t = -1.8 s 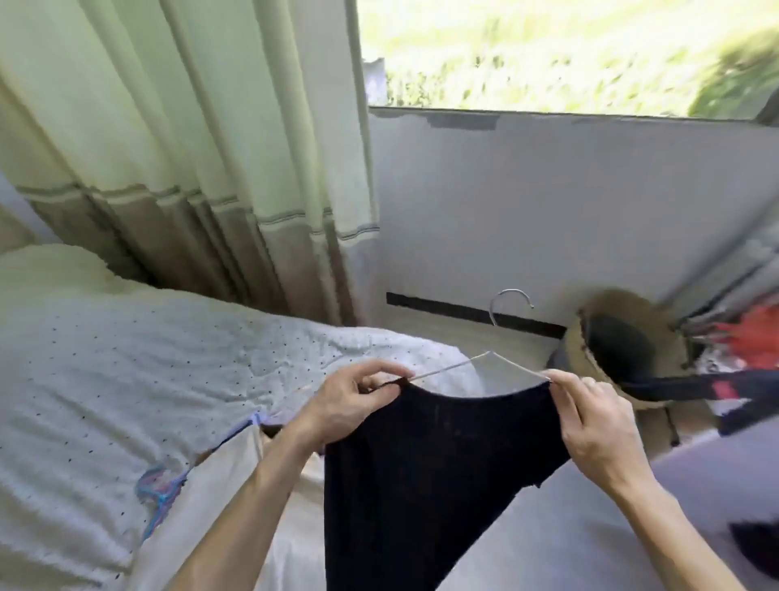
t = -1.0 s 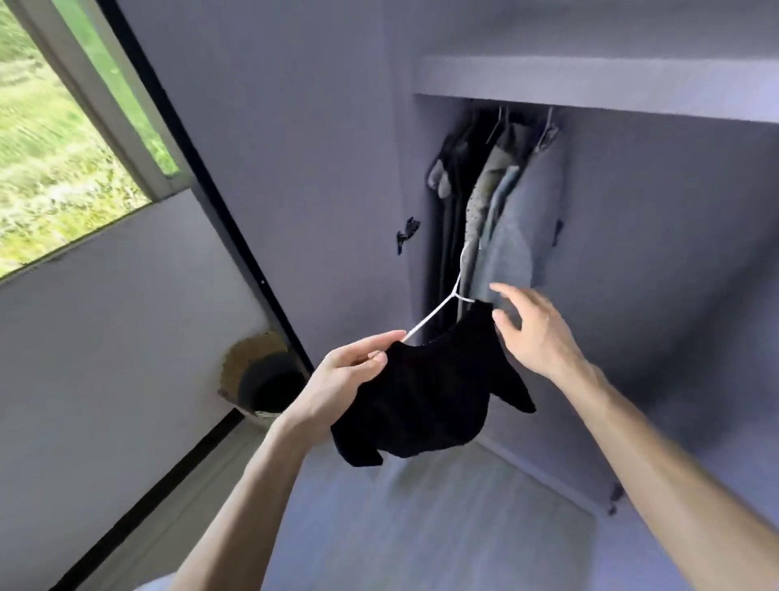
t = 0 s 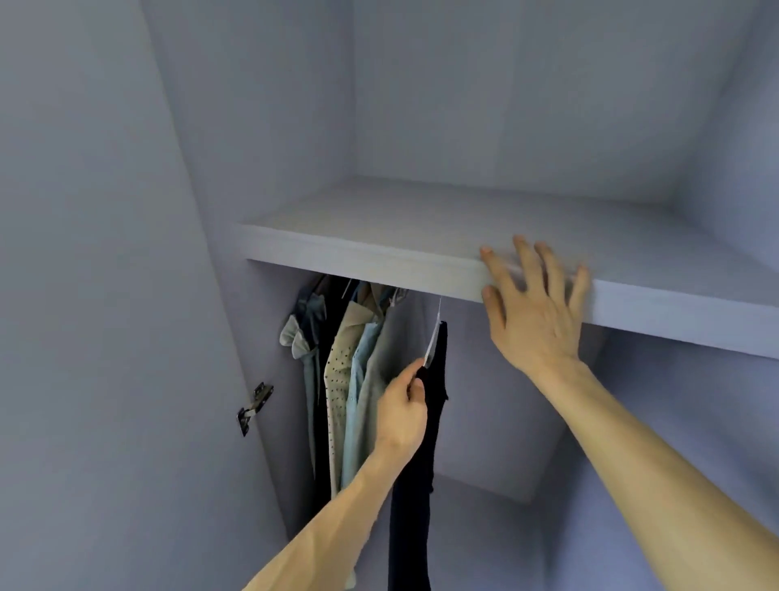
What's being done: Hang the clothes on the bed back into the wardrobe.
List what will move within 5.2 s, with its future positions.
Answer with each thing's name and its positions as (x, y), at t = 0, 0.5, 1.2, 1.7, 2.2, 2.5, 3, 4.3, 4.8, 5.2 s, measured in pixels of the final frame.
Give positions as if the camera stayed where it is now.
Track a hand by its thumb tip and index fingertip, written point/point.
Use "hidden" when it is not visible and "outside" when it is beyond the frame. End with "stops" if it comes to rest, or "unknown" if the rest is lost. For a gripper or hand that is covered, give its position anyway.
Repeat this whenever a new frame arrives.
black top on white hanger: (416, 475) (435, 399) (416, 404) (406, 373) stops
left hand: (416, 380)/(422, 358) (435, 325)/(442, 304) (394, 353)/(402, 313) (355, 432)/(371, 419) outside outside unknown
right hand: (497, 285)/(496, 245) (491, 278)/(495, 243) (490, 279)/(495, 245) (496, 324)/(497, 271) outside outside unknown

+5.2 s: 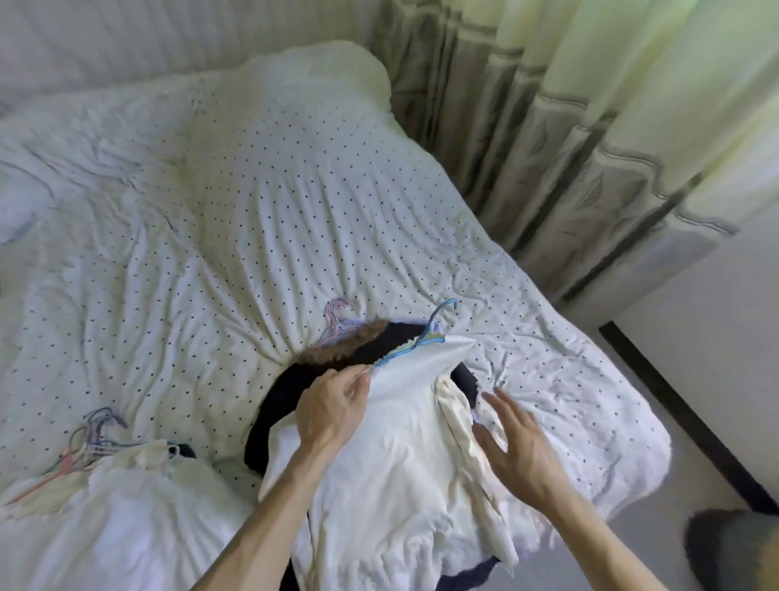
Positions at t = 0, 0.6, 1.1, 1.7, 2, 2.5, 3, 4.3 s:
cream top on blue hanger: (389, 469) outside outside hidden hidden hidden hidden hidden
left hand: (364, 375)/(366, 370) outside outside unknown
right hand: (475, 425)/(482, 394) outside unknown

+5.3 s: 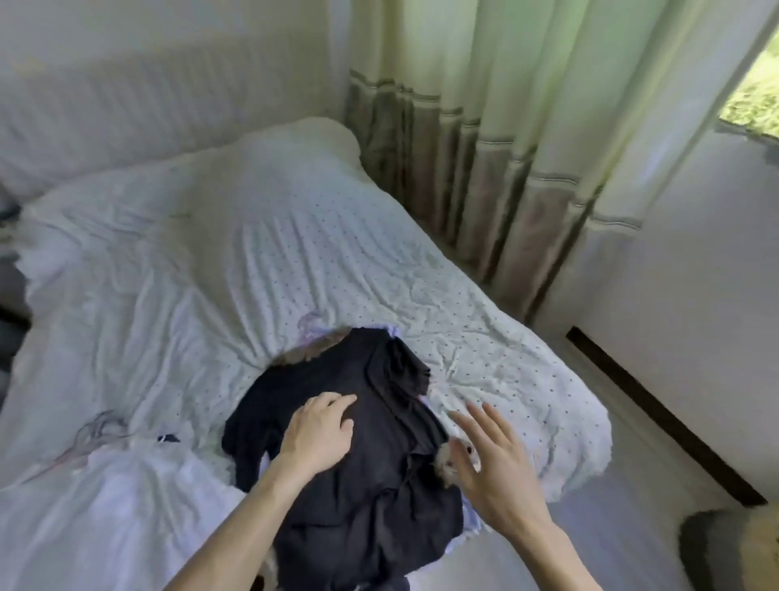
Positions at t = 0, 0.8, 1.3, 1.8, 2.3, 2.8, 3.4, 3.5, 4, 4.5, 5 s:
black fur-collared top: (359, 457) (359, 457) (354, 458) (357, 437) (514, 482) outside hidden hidden hidden hidden hidden
left hand: (350, 415)/(353, 389) (266, 388)/(255, 370) (271, 367)/(264, 371) (309, 342)/(315, 337) (503, 412)/(512, 412) outside unknown
right hand: (452, 440)/(449, 410) (342, 422)/(344, 403) (344, 433)/(345, 411) (383, 357)/(382, 346) (677, 520)/(667, 498) outside unknown

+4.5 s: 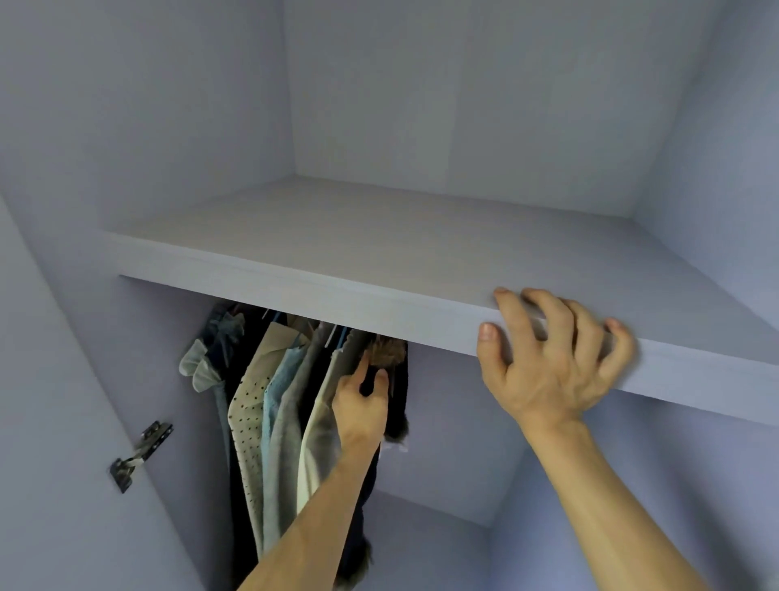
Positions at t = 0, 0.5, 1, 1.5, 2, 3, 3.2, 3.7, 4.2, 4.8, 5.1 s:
black fur-collared top: (375, 451) (374, 452) (349, 432) stops
left hand: (380, 372)/(367, 353) (356, 383)/(353, 357) (138, 566)/(140, 494) unknown
right hand: (503, 314)/(513, 287) (498, 317)/(510, 291) (371, 429)/(383, 367) unknown

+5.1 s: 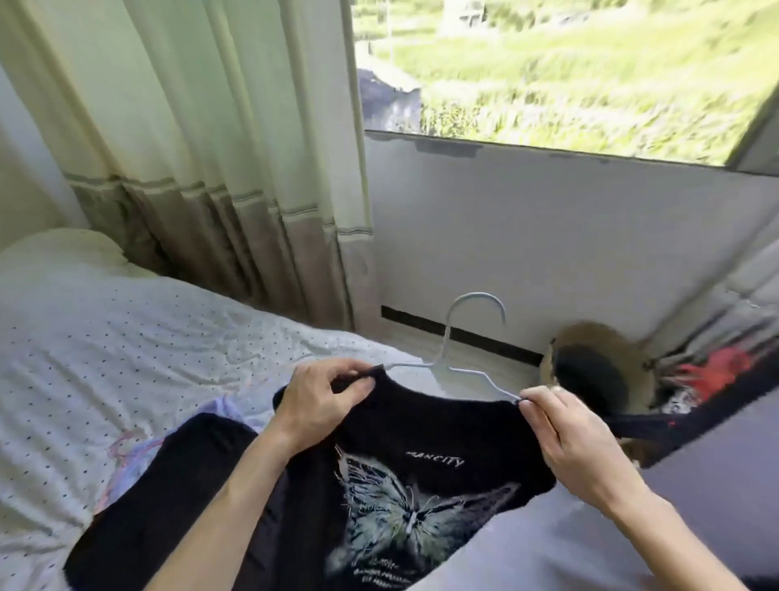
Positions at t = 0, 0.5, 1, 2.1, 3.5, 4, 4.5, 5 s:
black butterfly T-shirt: (408, 500) (684, 546) outside hidden hidden hidden hidden hidden
left hand: (370, 384)/(378, 376) (639, 435)/(661, 436) outside unknown
right hand: (526, 398)/(517, 403) outside outside unknown

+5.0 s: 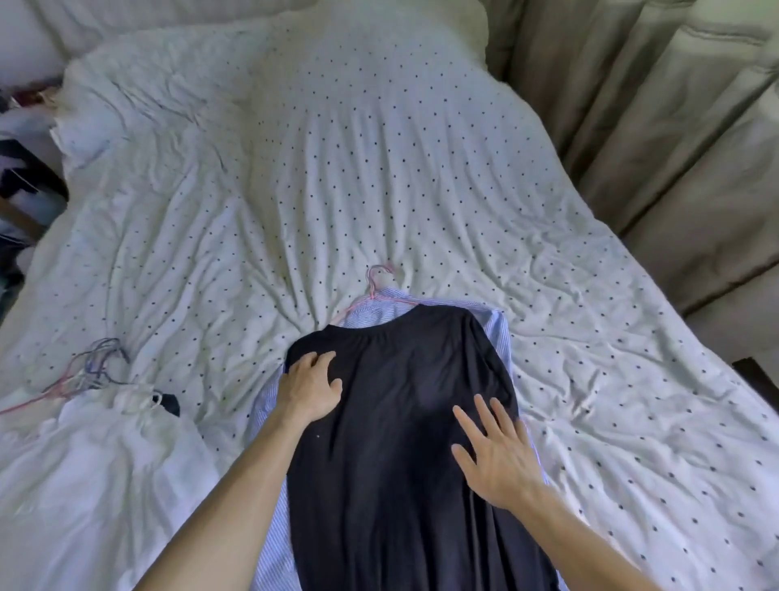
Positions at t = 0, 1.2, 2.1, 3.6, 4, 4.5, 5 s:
black long-sleeve top on pink hanger: (396, 451) outside hidden hidden hidden hidden hidden
left hand: (336, 379)/(328, 350) (656, 504)/(638, 503) unknown
right hand: (457, 440)/(459, 403) outside unknown

